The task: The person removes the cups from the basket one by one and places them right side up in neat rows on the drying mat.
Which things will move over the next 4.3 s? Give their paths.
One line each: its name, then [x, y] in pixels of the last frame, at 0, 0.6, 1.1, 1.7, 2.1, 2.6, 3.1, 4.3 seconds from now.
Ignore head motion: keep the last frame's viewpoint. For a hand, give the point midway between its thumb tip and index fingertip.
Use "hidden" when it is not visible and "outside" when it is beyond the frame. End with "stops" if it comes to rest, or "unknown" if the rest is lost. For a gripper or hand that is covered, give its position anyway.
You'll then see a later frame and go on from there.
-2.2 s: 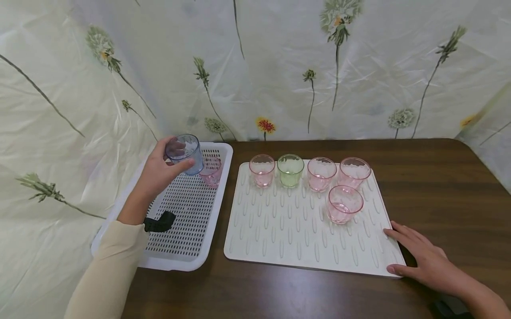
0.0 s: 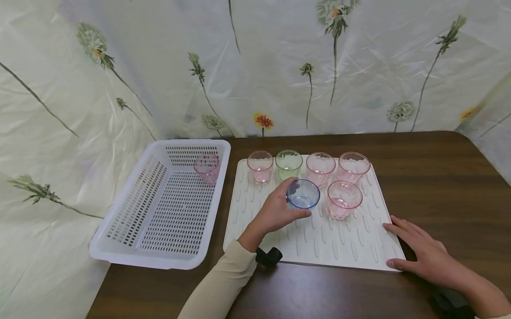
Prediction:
left hand: [312, 193] [315, 193] [316, 194] [310, 176] [297, 151] [256, 135] [213, 149] [220, 164]

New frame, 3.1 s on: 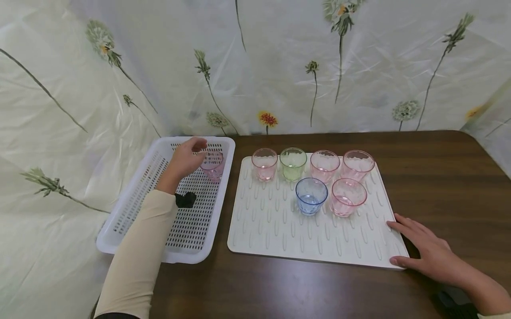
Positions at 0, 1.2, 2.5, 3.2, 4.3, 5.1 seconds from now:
pink plastic cup: [213, 167] [213, 164] [198, 153] [186, 153] [246, 165] [275, 187]
left hand: [218, 147] [225, 161] [209, 151] [199, 149] [252, 162] [283, 183]

